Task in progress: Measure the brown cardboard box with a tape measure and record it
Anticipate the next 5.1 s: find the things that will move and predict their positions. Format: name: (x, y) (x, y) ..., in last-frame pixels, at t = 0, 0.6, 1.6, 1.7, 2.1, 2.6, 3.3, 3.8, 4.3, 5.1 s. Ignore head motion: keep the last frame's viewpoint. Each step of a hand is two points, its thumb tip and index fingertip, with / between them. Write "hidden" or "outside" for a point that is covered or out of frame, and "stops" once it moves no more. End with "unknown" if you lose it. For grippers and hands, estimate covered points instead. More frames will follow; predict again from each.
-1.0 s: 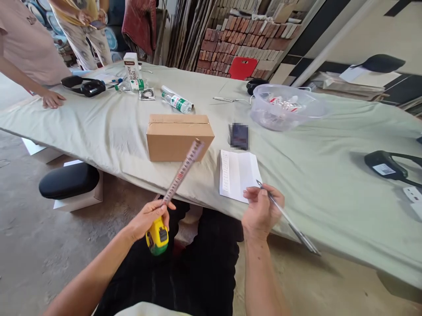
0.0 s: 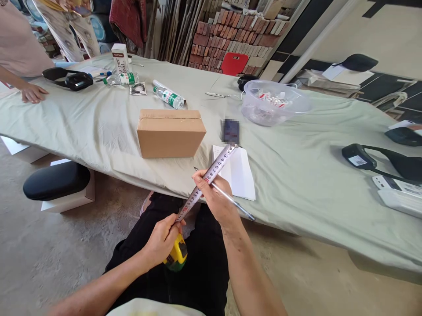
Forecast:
yellow and green tape measure: (176, 253) (143, 206) (154, 170) (157, 183) (175, 222) (158, 223) (160, 231) (171, 235) (168, 256) (166, 262)
ballpoint pen: (224, 194) (221, 145) (219, 158) (218, 159) (216, 169) (230, 201) (208, 187) (211, 185) (204, 197) (202, 198)
brown cardboard box: (170, 133) (170, 133) (182, 136) (182, 135) (180, 137) (177, 158) (180, 147) (182, 147) (178, 147) (177, 148)
left hand: (181, 223)/(185, 228) (141, 178)/(144, 177) (147, 146)/(143, 138) (154, 154)/(152, 152) (184, 183)/(186, 180) (164, 190)/(165, 184) (170, 197)/(171, 196) (184, 197)/(186, 193) (183, 210)/(184, 203) (181, 214)/(182, 208)
right hand: (195, 175)/(195, 183) (203, 135)/(209, 128) (209, 146)/(210, 139) (208, 146)/(210, 139) (207, 158)/(207, 151) (220, 183)/(224, 176) (205, 173)/(200, 172) (202, 172)/(203, 173) (199, 184)/(195, 185) (197, 186)/(194, 188)

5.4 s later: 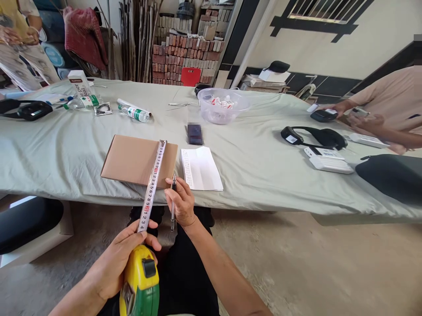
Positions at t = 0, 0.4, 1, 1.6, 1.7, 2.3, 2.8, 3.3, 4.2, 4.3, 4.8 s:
yellow and green tape measure: (140, 283) (145, 270) (145, 268) (144, 277) (144, 277) (143, 263) (132, 256) (131, 255) (142, 261) (144, 262) (152, 246)
ballpoint pen: (173, 202) (174, 200) (174, 198) (174, 200) (174, 202) (176, 194) (183, 174) (173, 176) (180, 151) (181, 151) (181, 147)
brown cardboard box: (140, 162) (139, 161) (141, 160) (140, 161) (141, 161) (142, 161) (141, 156) (141, 158) (137, 153) (137, 153) (138, 149)
left hand: (150, 229)/(154, 224) (152, 222)/(154, 218) (152, 218)/(155, 214) (153, 225)/(153, 222) (153, 225)/(154, 222) (148, 220)/(150, 216) (135, 217)/(138, 214) (134, 218)/(137, 215) (148, 218)/(152, 216) (150, 218)/(153, 216) (154, 211)/(156, 208)
right hand: (167, 192)/(164, 194) (168, 187)/(165, 186) (168, 187)/(165, 188) (168, 190)/(165, 191) (168, 190)/(165, 190) (169, 184)/(167, 183) (174, 159)/(173, 159) (157, 176)/(162, 164) (163, 146)/(167, 139) (163, 145)/(167, 139) (165, 139)/(167, 136)

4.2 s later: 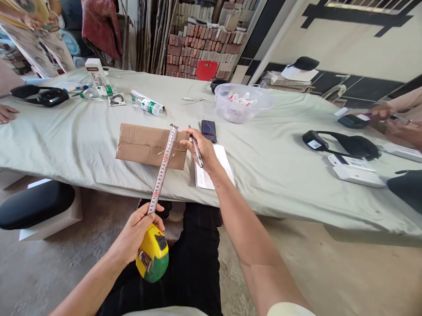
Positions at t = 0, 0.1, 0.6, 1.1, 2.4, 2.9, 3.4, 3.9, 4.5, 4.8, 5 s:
yellow and green tape measure: (152, 254) (154, 254) (161, 240) (144, 239) (81, 168) (82, 166) (83, 165) (100, 180) (179, 210) (178, 212) (178, 214)
ballpoint pen: (196, 147) (196, 147) (197, 143) (199, 142) (197, 131) (197, 132) (195, 132) (234, 170) (227, 197) stops
left hand: (160, 212)/(162, 211) (162, 212)/(164, 211) (165, 206)/(166, 203) (157, 207)/(161, 207) (108, 163)/(122, 157) unknown
right hand: (179, 140)/(182, 133) (179, 139)/(182, 133) (181, 133)/(182, 130) (184, 131)/(181, 128) (181, 123)/(179, 129) (179, 124)/(178, 129) (182, 123)/(179, 128) (222, 155)/(214, 154) (212, 183)/(212, 184) (211, 184)/(209, 187) (209, 185)/(207, 188)

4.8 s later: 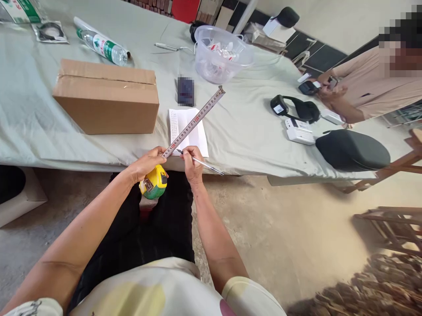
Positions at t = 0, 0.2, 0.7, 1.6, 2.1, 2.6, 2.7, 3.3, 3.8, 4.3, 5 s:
yellow and green tape measure: (153, 183) (154, 184) (144, 195) (99, 249) (126, 239) (130, 236) (130, 240) (132, 240) (112, 235) (108, 232) (117, 226)
ballpoint pen: (200, 162) (201, 163) (204, 165) (154, 153) (152, 158) (153, 159) (152, 159) (152, 159) (156, 150) stops
brown cardboard box: (108, 97) (108, 97) (108, 97) (109, 125) stops
left hand: (169, 161)/(169, 156) (168, 162)/(169, 157) (157, 171)/(159, 170) (103, 203)/(107, 203) (123, 192)/(125, 191) (131, 181)/(131, 180) (131, 183)/(132, 182) (131, 185)/(132, 184) (113, 187)/(115, 187) (104, 191)/(108, 192) (113, 188)/(117, 189)
right hand: (187, 151)/(185, 154) (185, 152)/(183, 155) (193, 151)/(190, 149) (140, 148)/(147, 126) (144, 153)/(140, 141) (146, 155)/(140, 141) (146, 155)/(140, 141) (146, 155)/(140, 141) (144, 147)/(142, 135) (137, 147)/(141, 129) (139, 146)/(141, 129)

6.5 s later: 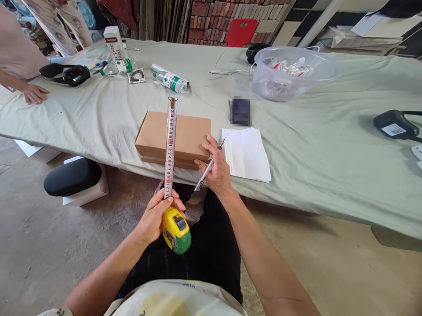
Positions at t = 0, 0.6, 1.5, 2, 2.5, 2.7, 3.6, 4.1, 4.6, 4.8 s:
yellow and green tape measure: (176, 231) (174, 230) (171, 233) (175, 259) (180, 257) (183, 253) (193, 256) (195, 250) (197, 251) (199, 256)
ballpoint pen: (210, 166) (210, 165) (217, 160) (224, 139) (223, 145) stops
left hand: (176, 196)/(176, 197) (175, 196)/(175, 196) (172, 197)/(174, 198) (180, 211)/(182, 214) (184, 214)/(184, 215) (184, 213)/(184, 214) (191, 213)/(190, 216) (194, 213)/(192, 215) stops
right hand: (197, 161)/(202, 146) (197, 161)/(201, 146) (202, 150)/(207, 135) (208, 122)/(207, 120) (207, 125)/(207, 122) stops

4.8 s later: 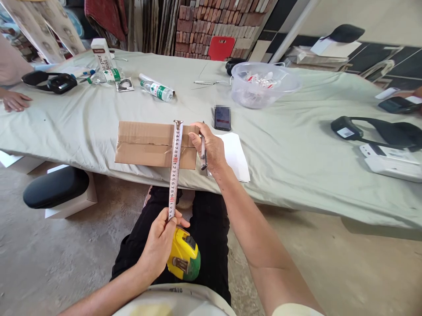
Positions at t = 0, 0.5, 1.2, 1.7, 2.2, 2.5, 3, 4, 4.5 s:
yellow and green tape measure: (184, 255) (185, 253) (185, 251) (185, 251) (185, 251) (185, 251) (185, 251) (109, 215) (98, 201)
ballpoint pen: (202, 150) (203, 150) (203, 150) (203, 150) (203, 150) (203, 150) (203, 150) (201, 122) (201, 120)
brown cardboard box: (157, 145) (157, 145) (157, 146) (157, 145) (157, 145) (157, 146) (157, 146) (159, 137) (160, 136)
left hand: (180, 215)/(179, 218) (180, 217)/(180, 219) (179, 216)/(179, 218) (179, 217)/(179, 219) (179, 217)/(179, 219) (180, 217)/(180, 219) (180, 216)/(180, 218) (132, 201)/(131, 204) (122, 182)/(125, 190)
right hand: (189, 133)/(189, 129) (190, 133)/(189, 129) (189, 133)/(189, 129) (189, 133)/(189, 130) (189, 134)/(189, 130) (190, 134)/(189, 129) (190, 134)/(189, 130) (187, 115)/(186, 122) (186, 114)/(186, 122)

